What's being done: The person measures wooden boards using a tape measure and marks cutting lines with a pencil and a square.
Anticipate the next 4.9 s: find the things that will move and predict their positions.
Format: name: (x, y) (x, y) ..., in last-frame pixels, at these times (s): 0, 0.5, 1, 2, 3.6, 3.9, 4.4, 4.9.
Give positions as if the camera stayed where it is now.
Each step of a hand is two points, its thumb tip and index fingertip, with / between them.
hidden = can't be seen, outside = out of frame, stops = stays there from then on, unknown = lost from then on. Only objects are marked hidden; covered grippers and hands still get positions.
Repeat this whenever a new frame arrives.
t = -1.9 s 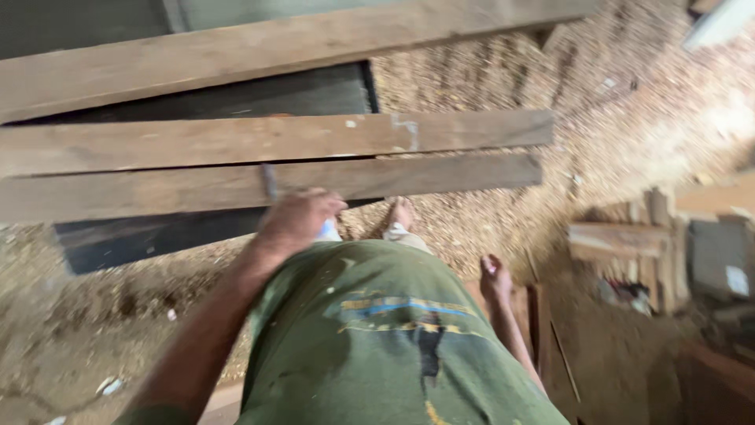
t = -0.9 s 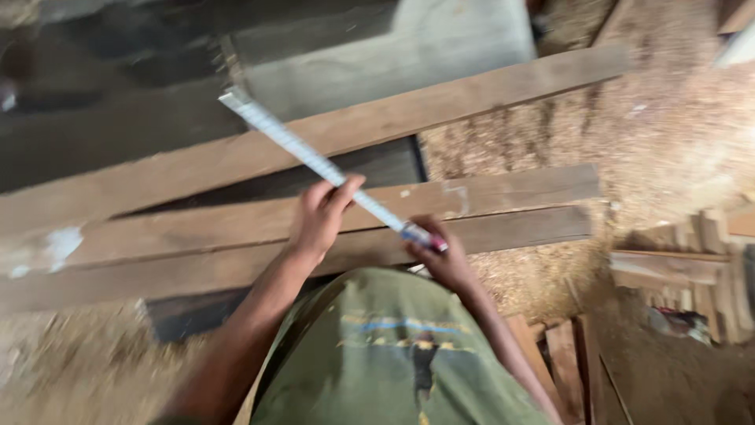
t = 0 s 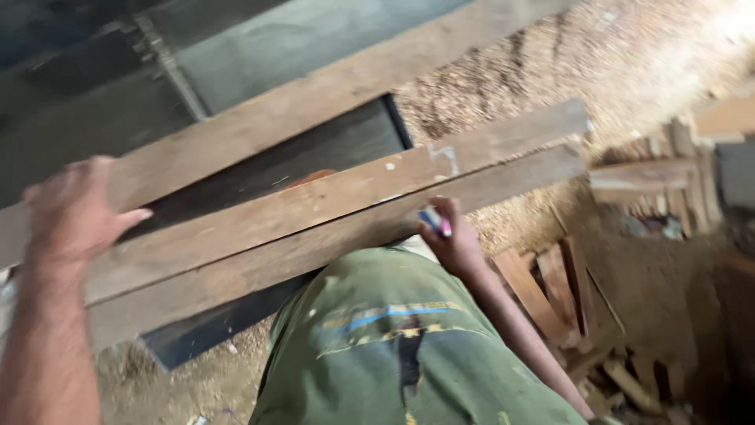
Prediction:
blue and white tape measure: (431, 221) (436, 225) (433, 215) (529, 174) (554, 209) (450, 111) (304, 62) (310, 67)
pink pencil: (445, 227) (452, 231) (449, 224) (554, 192) (559, 242) (458, 132) (288, 87) (387, 181)
long plain wooden board: (159, 169) (157, 145) (177, 135) (220, 119) (259, 251) (198, 275) (250, 245) (250, 245)
left hand: (144, 220)/(104, 176) (149, 196)/(102, 139) (202, 164)/(157, 100) (279, 113)/(243, 76) (314, 219)/(299, 205) (260, 200)/(255, 200) unknown
right hand: (422, 226)/(438, 199) (427, 229)/(443, 207) (423, 221)/(438, 199) (527, 183)/(551, 165) (544, 208)/(570, 197) (425, 138)/(445, 108) (268, 91)/(283, 58) (366, 197)/(370, 161)

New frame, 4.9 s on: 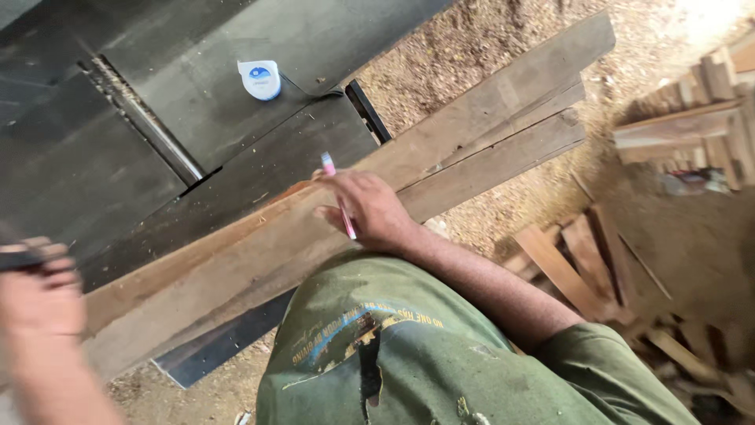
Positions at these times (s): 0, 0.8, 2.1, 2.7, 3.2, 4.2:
pink pencil: (340, 198) (475, 202) (511, 168) (482, 157) (468, 145) (499, 177)
black metal try square: hidden (434, 185) (451, 147) (451, 143) (447, 143) (429, 154)
right hand: (319, 218)/(317, 180) (444, 203)/(443, 191) (502, 162)/(487, 157) (472, 156)/(472, 148) (455, 143)/(454, 137) (487, 174)/(482, 179)

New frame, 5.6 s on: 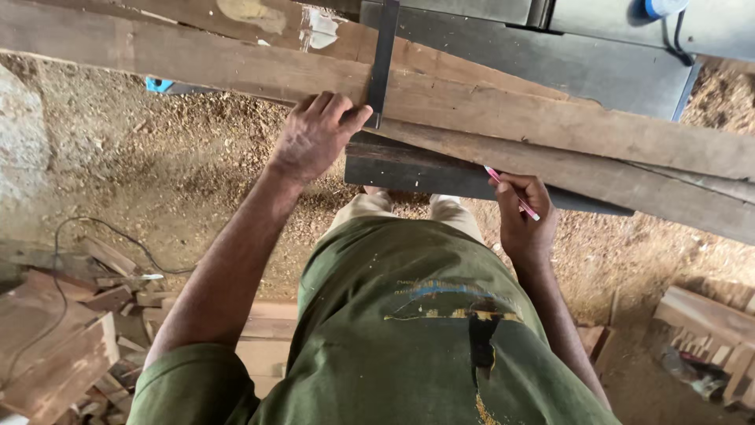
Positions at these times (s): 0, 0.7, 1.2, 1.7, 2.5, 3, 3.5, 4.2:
pink pencil: (512, 192) (470, 170) (434, 150) (431, 149) (424, 131) (410, 140) (411, 144) (560, 160)
black metal try square: (381, 68) (378, 69) (379, 68) (379, 69) (382, 66) (383, 68) (382, 66) (561, 143)
left hand: (350, 121)/(368, 108) (350, 125)/(365, 114) (348, 125)/(366, 112) (344, 124)/(366, 111) (350, 124)/(367, 112) (356, 126)/(366, 117) (354, 121)/(369, 114) (559, 167)/(557, 141)
right hand: (506, 184)/(503, 182) (458, 161)/(457, 156) (421, 146)/(424, 138) (417, 146)/(420, 138) (409, 122)/(414, 115) (396, 121)/(401, 124) (394, 128)/(401, 128) (523, 182)/(534, 149)

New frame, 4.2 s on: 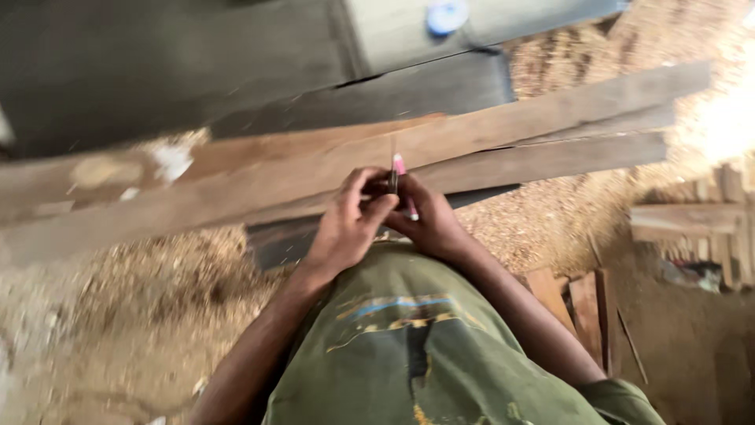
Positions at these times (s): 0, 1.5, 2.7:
blue and white tape measure: (446, 18) outside (651, 20)
pink pencil: (405, 185) outside hidden
black metal try square: (393, 175) outside (707, 12)
long plain wooden board: (289, 181) (322, 78) (332, 48)
long darker wooden board: (301, 209) (301, 209) (376, 153)
left hand: (392, 199)/(387, 176) (345, 103)/(331, 44) (379, 203)/(362, 138)
right hand: (382, 217)/(382, 184) outside (625, 59)/(661, 49)

